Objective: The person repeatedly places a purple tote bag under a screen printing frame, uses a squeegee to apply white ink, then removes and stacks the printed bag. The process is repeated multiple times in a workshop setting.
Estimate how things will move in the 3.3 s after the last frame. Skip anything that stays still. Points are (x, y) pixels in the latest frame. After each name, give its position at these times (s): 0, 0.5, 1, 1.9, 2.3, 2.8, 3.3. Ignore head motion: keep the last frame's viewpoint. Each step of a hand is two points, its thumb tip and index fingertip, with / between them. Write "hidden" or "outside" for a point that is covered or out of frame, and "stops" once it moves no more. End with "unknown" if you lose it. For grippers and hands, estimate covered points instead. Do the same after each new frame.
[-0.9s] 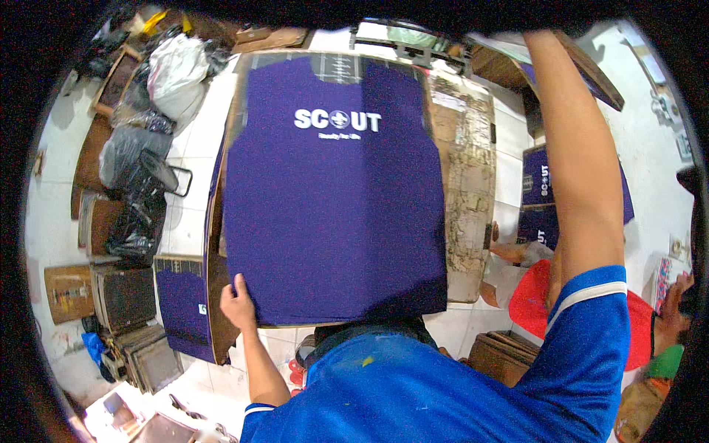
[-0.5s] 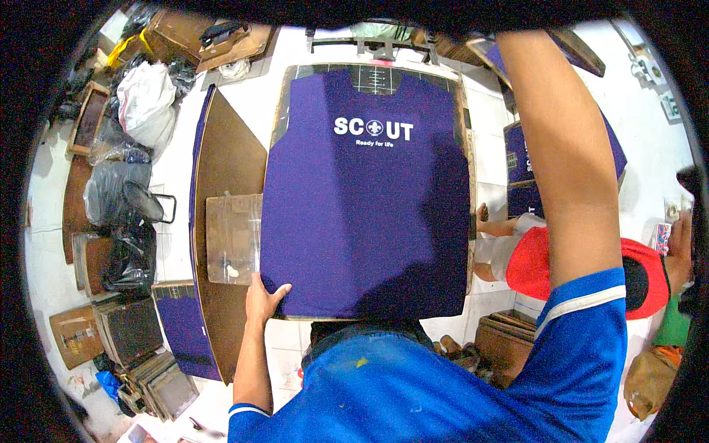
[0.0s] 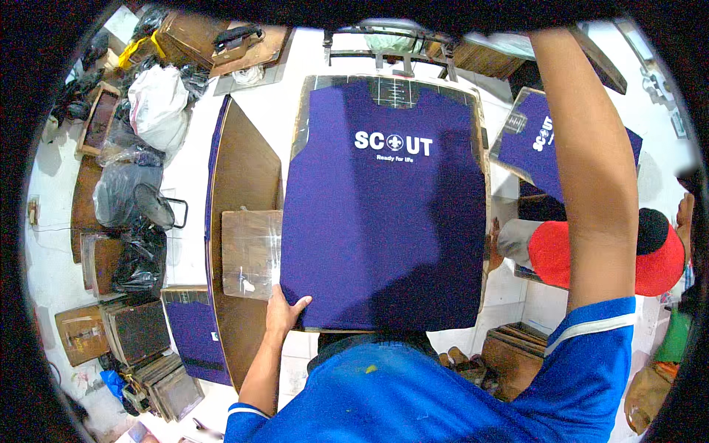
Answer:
screen printing frame: (526, 47) (464, 18) (411, 131) stops
wooden squeegee: hidden hidden (410, 166) (402, 142) (403, 169) (404, 159) (395, 107)
left hand: (309, 300)/(282, 290) (309, 290)/(283, 287) (353, 199)/(357, 201) (357, 216)/(337, 192) (357, 227)/(341, 204) (351, 226)/(340, 201) (350, 225)/(314, 172)
right hand: outside outside (393, 175)/(406, 160) (403, 144)/(395, 135) (403, 174)/(395, 167) (405, 165)/(399, 151) (388, 114)/(390, 101)

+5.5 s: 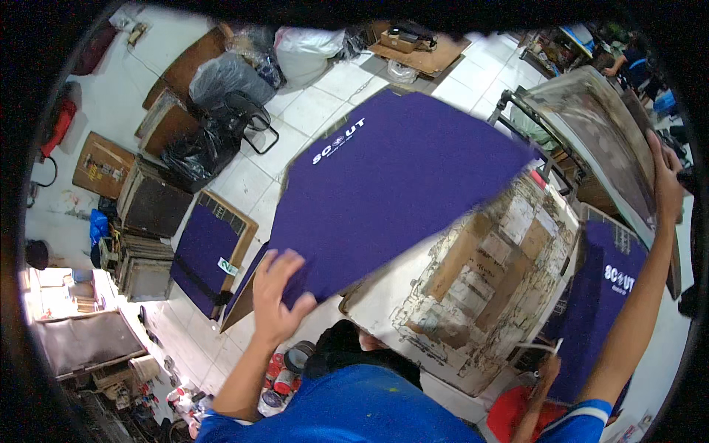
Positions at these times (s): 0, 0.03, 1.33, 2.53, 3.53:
purple SCOUT bag on board: (382, 188) (382, 195) (459, 268) (490, 262) (490, 262)
screen printing frame: (598, 144) (599, 143) (650, 259) (582, 206) (518, 229)
wooden squeegee: hidden hidden hidden (584, 195) (500, 252)
left hand: (296, 275)/(282, 260) (296, 273)/(278, 262) (351, 294)/(338, 265) (494, 255)/(487, 209) (445, 265)/(441, 237)
right hand: (652, 146)/(658, 148) (649, 142)/(656, 148) (638, 128)/(651, 162) (580, 210)/(605, 221) (501, 253)/(498, 245)

